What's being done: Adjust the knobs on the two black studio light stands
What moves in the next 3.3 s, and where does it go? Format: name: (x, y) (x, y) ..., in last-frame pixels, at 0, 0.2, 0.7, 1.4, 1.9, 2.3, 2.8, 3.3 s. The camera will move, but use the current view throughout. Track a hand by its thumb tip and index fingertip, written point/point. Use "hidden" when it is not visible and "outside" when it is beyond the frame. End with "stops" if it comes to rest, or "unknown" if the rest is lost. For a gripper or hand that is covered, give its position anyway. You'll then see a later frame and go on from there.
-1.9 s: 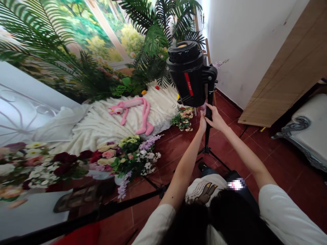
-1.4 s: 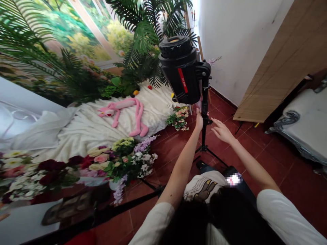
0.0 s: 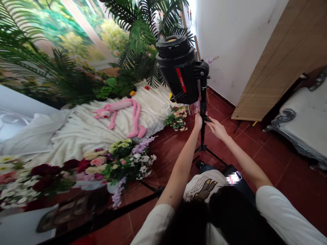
black light stand with red-striped studio light: (203, 105) (203, 105) (204, 104) (206, 116) stops
black light stand with round reflector lamp: (102, 219) (102, 219) (102, 219) (102, 219) (102, 219) outside outside outside
left hand: (196, 107)/(205, 113) (195, 107)/(205, 113) (200, 108)/(206, 112) (135, 178)/(143, 172) outside/(60, 244) (66, 240)/(84, 218) (67, 239)/(86, 218) (64, 241)/(86, 218)
right hand: (208, 125)/(204, 122) (209, 123)/(204, 121) (210, 121)/(205, 120) (170, 154)/(167, 153) (114, 196)/(112, 198) (88, 205)/(101, 203) (87, 210)/(93, 210) (101, 200)/(100, 201)

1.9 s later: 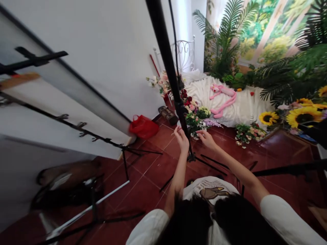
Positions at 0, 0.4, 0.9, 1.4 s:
left hand: (181, 131)/(179, 127) (183, 128)/(187, 127) stops
right hand: (199, 134)/(197, 133) (190, 124)/(191, 129) (189, 125)/(189, 128) (193, 128)/(191, 128)

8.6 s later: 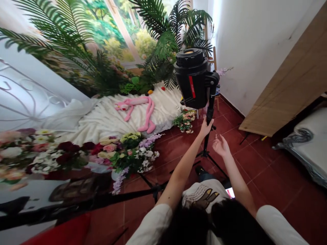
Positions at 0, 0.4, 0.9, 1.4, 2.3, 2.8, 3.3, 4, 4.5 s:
black light stand with red-striped studio light: (211, 110) (211, 111) (211, 111) (212, 111) (213, 101) (213, 97) stops
right hand: (218, 135)/(216, 135) (215, 126)/(212, 130) (212, 128)/(217, 127) (209, 124)/(213, 117) (202, 104)/(206, 111) (205, 104)/(209, 103) (213, 130)/(216, 126) (214, 126)/(214, 126) (213, 131)/(215, 128)

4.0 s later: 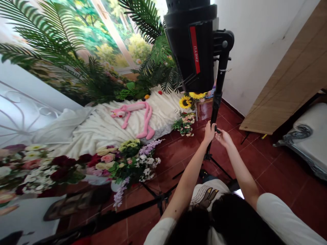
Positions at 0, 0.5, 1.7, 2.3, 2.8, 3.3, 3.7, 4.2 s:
black light stand with red-striped studio light: (217, 101) (217, 100) (218, 101) (202, 149) stops
black light stand with round reflector lamp: (105, 221) (105, 221) (105, 221) (105, 221) (105, 221) outside outside outside
left hand: (214, 122)/(215, 123) (214, 123)/(215, 123) (214, 123)/(215, 122) (188, 166)/(190, 165) (102, 231)/(118, 215) (89, 227)/(91, 218) (90, 224)/(95, 214) (90, 225)/(92, 215)
right hand: (218, 129)/(218, 129) (218, 135)/(219, 131) (216, 129)/(220, 135) (195, 161)/(199, 164) (159, 187)/(167, 186) (98, 207)/(111, 206) (96, 206)/(104, 205) unknown

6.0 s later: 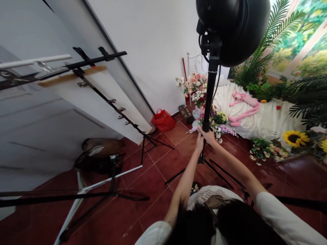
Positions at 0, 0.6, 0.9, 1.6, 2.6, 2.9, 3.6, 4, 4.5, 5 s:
black light stand with round reflector lamp: (207, 114) (208, 108) (208, 106) (207, 109) stops
right hand: (198, 127)/(200, 127) (197, 116)/(201, 120) (197, 112)/(201, 116) (210, 134)/(207, 129) (212, 129)/(210, 128) (210, 128)/(210, 127) (209, 127)/(208, 128) (213, 129)/(210, 129) (210, 126)/(212, 129) (212, 130)/(212, 133)

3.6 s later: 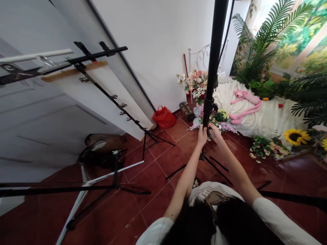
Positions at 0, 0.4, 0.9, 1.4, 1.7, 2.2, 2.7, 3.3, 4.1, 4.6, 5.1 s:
black light stand with red-striped studio light: (312, 201) (312, 201) (312, 201) (312, 201) (312, 201) (312, 201) (312, 201) outside outside outside outside
black light stand with round reflector lamp: (208, 104) (208, 104) (208, 104) (208, 105) (207, 103) (218, 137) stops
left hand: (205, 126)/(207, 126) (205, 126)/(208, 126) (205, 126)/(207, 125) (205, 127)/(207, 126) (204, 142)/(201, 138) (246, 155)/(247, 157) outside outside outside outside outside
right hand: (209, 123)/(208, 125) (213, 126)/(210, 126) (210, 123)/(212, 126) (212, 127)/(212, 130) (230, 149)/(229, 148) (275, 185)/(273, 184) outside/(326, 220) outside outside outside outside

